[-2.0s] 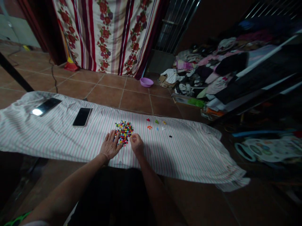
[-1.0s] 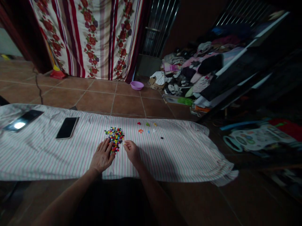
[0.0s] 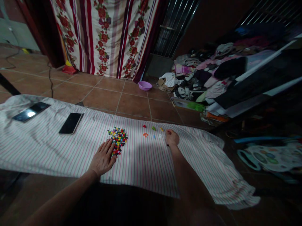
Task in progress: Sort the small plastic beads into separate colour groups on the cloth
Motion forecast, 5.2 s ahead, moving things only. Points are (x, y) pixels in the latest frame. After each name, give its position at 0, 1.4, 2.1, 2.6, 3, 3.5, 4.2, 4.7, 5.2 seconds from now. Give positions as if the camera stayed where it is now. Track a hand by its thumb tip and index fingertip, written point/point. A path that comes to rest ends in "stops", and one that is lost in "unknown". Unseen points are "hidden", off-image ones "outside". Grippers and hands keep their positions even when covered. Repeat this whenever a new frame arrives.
red bead: hidden hidden hidden hidden hidden (121, 144) (133, 136) (148, 128) (147, 127)
left hand: (115, 156)/(115, 144) (112, 153)/(114, 142) (110, 151)/(110, 142) stops
right hand: (168, 132)/(166, 131) (144, 133)/(144, 132) (116, 146)/(113, 145) (116, 147)/(114, 147) (117, 147)/(115, 146) (122, 146)/(120, 144) (134, 138)/(133, 135) (148, 129)/(147, 128) (148, 127)/(146, 127)

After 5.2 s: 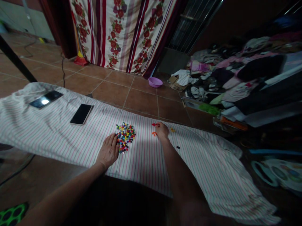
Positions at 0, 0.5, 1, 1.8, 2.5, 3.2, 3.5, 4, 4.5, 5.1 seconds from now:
dark grey bead: hidden hidden hidden hidden (124, 151) (150, 152) (166, 150) (170, 146) stops
right hand: (158, 126)/(156, 125) (158, 126)/(156, 124) (142, 140)/(139, 137) (120, 153)/(118, 150) (126, 153)/(125, 150) (152, 156)/(150, 152) (167, 154)/(165, 150) (171, 149)/(169, 146) stops

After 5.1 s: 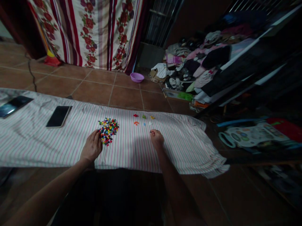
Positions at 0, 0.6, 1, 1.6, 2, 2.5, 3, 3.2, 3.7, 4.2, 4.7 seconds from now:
black bead: hidden hidden hidden hidden hidden hidden (112, 139) (112, 138) (119, 137) (149, 134) (158, 132)
right hand: (152, 134)/(150, 132) (152, 134)/(151, 133) (152, 134)/(150, 133) (137, 139)/(135, 138) (115, 144)/(112, 143) (113, 144)/(110, 142) (114, 141)/(112, 137) (114, 141)/(112, 138) (121, 140)/(119, 138) (151, 137)/(150, 135) (161, 134)/(159, 132)

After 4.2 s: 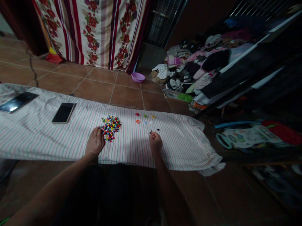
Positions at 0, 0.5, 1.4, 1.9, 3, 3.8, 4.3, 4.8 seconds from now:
black bead: (150, 132) (159, 131) stops
dark grey bead: hidden hidden hidden hidden (109, 140) (118, 140) (139, 141) (153, 134)
left hand: (103, 136)/(105, 130) (103, 136)/(105, 130) (101, 135)/(103, 130) (100, 135)/(101, 129) (99, 144)/(97, 136) (103, 147)/(98, 136) (103, 147)/(102, 135) (97, 139)/(96, 131)
right hand: (152, 135)/(151, 133) (161, 133)/(160, 131) (149, 137)/(149, 135) (110, 142)/(108, 140) (110, 141)/(109, 139) (119, 141)/(120, 140) (139, 141)/(139, 140) (153, 136)/(152, 134)

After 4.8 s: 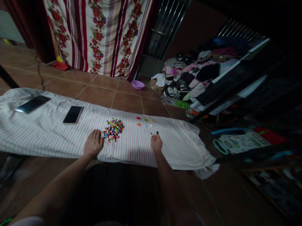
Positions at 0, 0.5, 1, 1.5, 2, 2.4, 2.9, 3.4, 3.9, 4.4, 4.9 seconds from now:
black bead: hidden hidden hidden hidden hidden hidden (118, 135) (124, 137) (136, 138) (156, 137) (160, 133)
right hand: (153, 138)/(152, 136) (151, 135)/(152, 134) (153, 138)/(152, 136) (151, 138)/(149, 136) (123, 136)/(120, 134) (117, 137)/(115, 135) (119, 136)/(118, 135) (125, 139)/(124, 138) (137, 141)/(136, 139) (156, 138)/(155, 138) (162, 136)/(160, 134)

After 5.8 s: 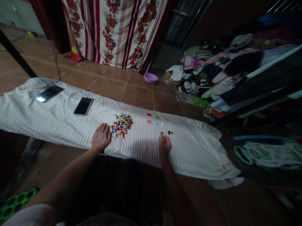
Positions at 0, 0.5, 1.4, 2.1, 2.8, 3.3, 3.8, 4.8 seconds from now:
dark purple bead: hidden hidden hidden hidden hidden hidden (124, 129) (143, 134)
right hand: (162, 138)/(161, 136) (124, 137)/(123, 136) (123, 133)/(122, 128) (125, 134)/(123, 132) (124, 130)/(122, 130) (123, 130)/(122, 129) (125, 129)/(124, 129) (144, 137)/(143, 134)

